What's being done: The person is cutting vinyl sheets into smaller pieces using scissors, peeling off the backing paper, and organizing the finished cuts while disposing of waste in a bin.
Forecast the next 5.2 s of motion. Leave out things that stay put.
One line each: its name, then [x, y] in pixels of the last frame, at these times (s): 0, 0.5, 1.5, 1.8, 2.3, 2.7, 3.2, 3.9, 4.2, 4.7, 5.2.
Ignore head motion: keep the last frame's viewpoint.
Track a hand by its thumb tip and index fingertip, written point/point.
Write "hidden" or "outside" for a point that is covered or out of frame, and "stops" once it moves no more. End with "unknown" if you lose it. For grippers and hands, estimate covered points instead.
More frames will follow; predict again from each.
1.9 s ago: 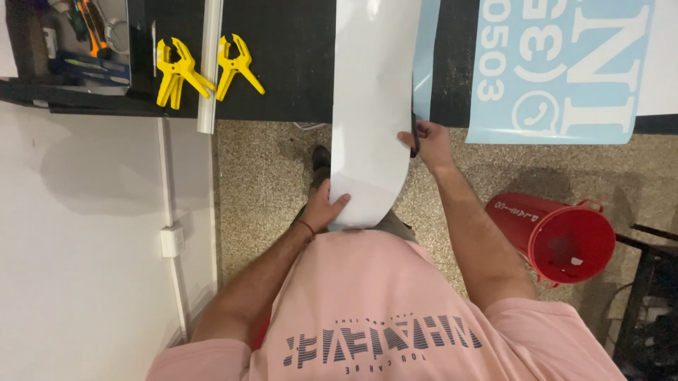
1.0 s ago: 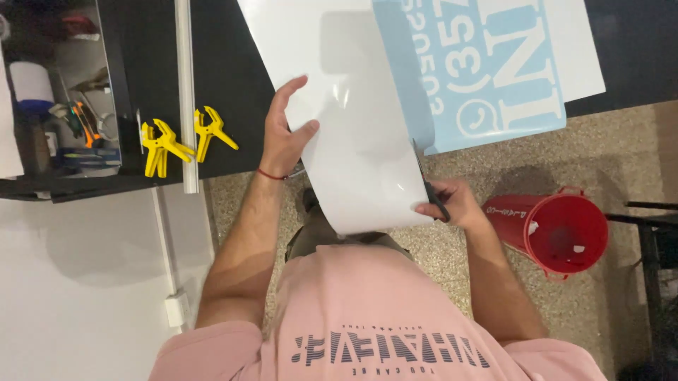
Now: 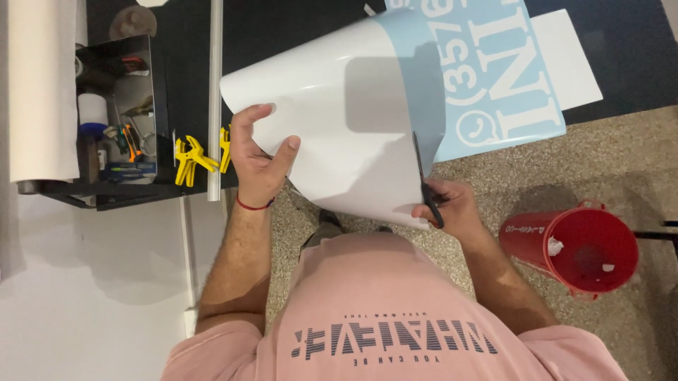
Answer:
black-handled scissors: [425, 185] [427, 195] [433, 207] [436, 207] [452, 211] [442, 213] [438, 217] [436, 218] [435, 217] [432, 213] [434, 210]
white vinyl sheet with blue border: [334, 122] [336, 140] [346, 158] [348, 170] [319, 122] [304, 113] [300, 125] stops
left hand: [295, 136]/[264, 107] [297, 154]/[268, 124] [299, 177]/[275, 153] [302, 193]/[280, 167] [102, 101]/[152, 24] [228, 103]/[180, 53] [221, 112]/[161, 62] [226, 120]/[163, 71] [242, 124]/[179, 76] [252, 136]/[198, 84] [263, 145]/[204, 94]
right hand: [410, 213]/[416, 187] [414, 224]/[420, 194] [416, 235]/[424, 208] [415, 235]/[427, 211] [438, 238]/[431, 210] [433, 240]/[427, 215] [431, 249]/[423, 221] [421, 249]/[420, 220] [423, 248]/[422, 217] [420, 245]/[419, 212] [420, 241]/[422, 214]

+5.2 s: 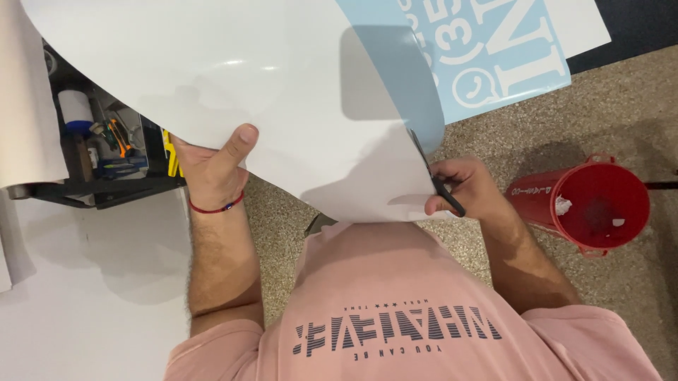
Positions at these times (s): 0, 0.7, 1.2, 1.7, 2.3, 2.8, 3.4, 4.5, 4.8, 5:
black-handled scissors: [435, 179] [435, 177] [434, 178] [435, 175] [443, 170] [438, 170] [436, 169] [435, 165] stops
white vinyl sheet with blue border: [291, 101] [294, 104] [295, 102] [301, 103] [302, 140] [316, 140] [322, 144] [342, 153] [347, 158] [346, 159]
left hand: [248, 125]/[177, 75] [269, 136]/[225, 82] [278, 142]/[234, 87] [287, 154]/[251, 99] [239, 93]/[230, 46] [283, 71]/[262, 48] [296, 83]/[284, 55] [325, 104]/[313, 77] [336, 111]/[330, 87] [337, 112]/[332, 88]
right hand: [423, 212]/[423, 184] [420, 211]/[422, 181] [424, 213]/[424, 183] [424, 212]/[423, 179] [443, 205]/[426, 170] [437, 203]/[430, 182] [438, 204]/[427, 180] [436, 199]/[425, 175] stops

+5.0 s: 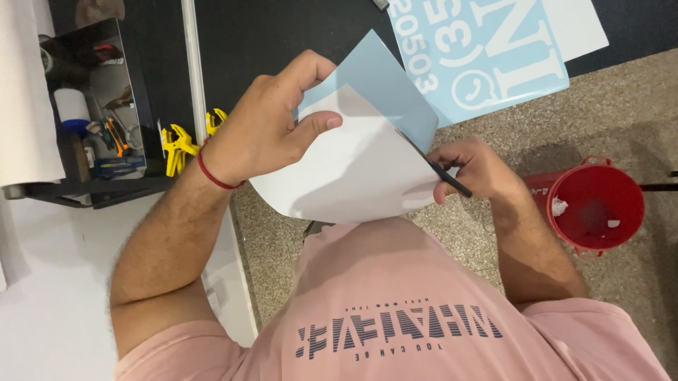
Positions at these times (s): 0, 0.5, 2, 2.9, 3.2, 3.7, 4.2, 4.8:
white vinyl sheet with blue border: [347, 162] [355, 169] [356, 185] [369, 191] [369, 190] [368, 185] [353, 190] [355, 187]
left hand: [340, 116]/[334, 92] [347, 126]/[346, 99] [366, 140]/[367, 110] [384, 148]/[378, 105] [378, 147]/[414, 125] [393, 147]/[434, 113] [404, 151]/[437, 111] [378, 131]/[429, 101]
right hand: [437, 200]/[426, 175] [430, 200]/[421, 171] [420, 201]/[417, 170] [432, 202]/[424, 169] [439, 201]/[424, 172] [442, 199]/[423, 154] [447, 192]/[416, 154] [446, 194]/[415, 174]

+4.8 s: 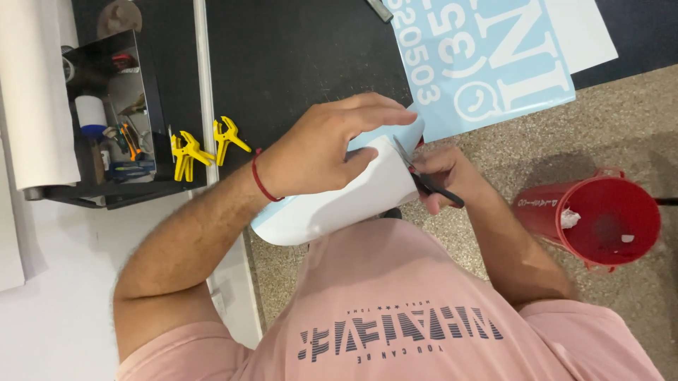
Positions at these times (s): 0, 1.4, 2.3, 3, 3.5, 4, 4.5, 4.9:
white vinyl sheet with blue border: [344, 199] [353, 187] [348, 198] [354, 192] [349, 201] [357, 192] [352, 193] [346, 198]
left hand: [364, 146]/[413, 119] [371, 158]/[415, 122] [373, 148]/[419, 114] [374, 148]/[418, 116] [376, 148]/[421, 114] [378, 154]/[421, 119] [391, 162]/[425, 125] [395, 167]/[425, 127]
right hand: [435, 208]/[408, 187] [434, 214]/[409, 176] [436, 210]/[412, 180] [432, 212]/[414, 170] [429, 212]/[412, 170] [428, 212]/[413, 168] [435, 212]/[416, 173] [436, 214]/[418, 182]

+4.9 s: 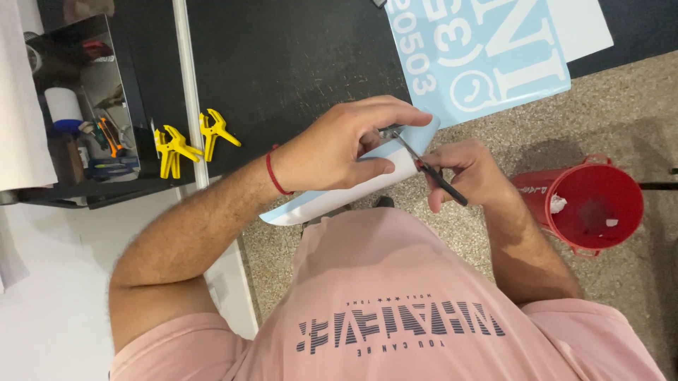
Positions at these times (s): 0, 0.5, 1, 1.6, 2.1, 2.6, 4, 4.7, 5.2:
black-handled scissors: [428, 169] [414, 187] [430, 215] [502, 349] outside outside outside outside [283, 376]
white vinyl sheet with blue border: [344, 194] [321, 202] [365, 187] [474, 275] outside outside outside outside outside
light blue backing strip: hidden [390, 132] [363, 90] [634, 175] outside outside [606, 288] outside outside
left hand: [396, 163]/[428, 121] [367, 175]/[388, 123] [345, 92]/[336, 74] [645, 162]/[644, 163] outside outside [603, 295]/[606, 301] outside unknown
right hand: [436, 208]/[416, 174] [390, 205]/[395, 158] [401, 217]/[418, 206] [470, 323]/[496, 318] outside outside outside [321, 379]/outside [303, 377]/[286, 374]

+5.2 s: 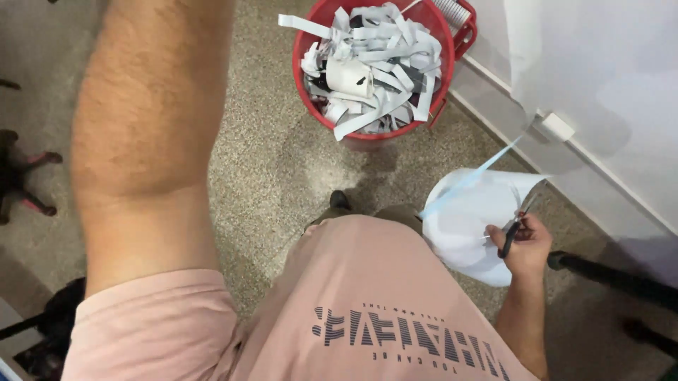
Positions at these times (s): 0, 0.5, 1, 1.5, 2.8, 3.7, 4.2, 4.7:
black-handled scissors: [517, 222] [525, 199] [482, 198] [466, 237] [450, 321] [450, 319] [446, 311] [452, 300]
white vinyl sheet with blue border: [474, 222] [485, 187] [456, 169] [453, 192] [451, 198] [445, 207] [441, 214] [443, 215]
light blue backing strip: [314, 156] [283, 30] [337, 27] [330, 55] [432, 68] stops
right hand: [494, 231]/[512, 223] [500, 196]/[520, 202] [458, 196]/[475, 208] [437, 223]/[457, 234] [418, 320]/[447, 289] [421, 323]/[443, 294] [416, 320]/[434, 295] [417, 312]/[437, 290]

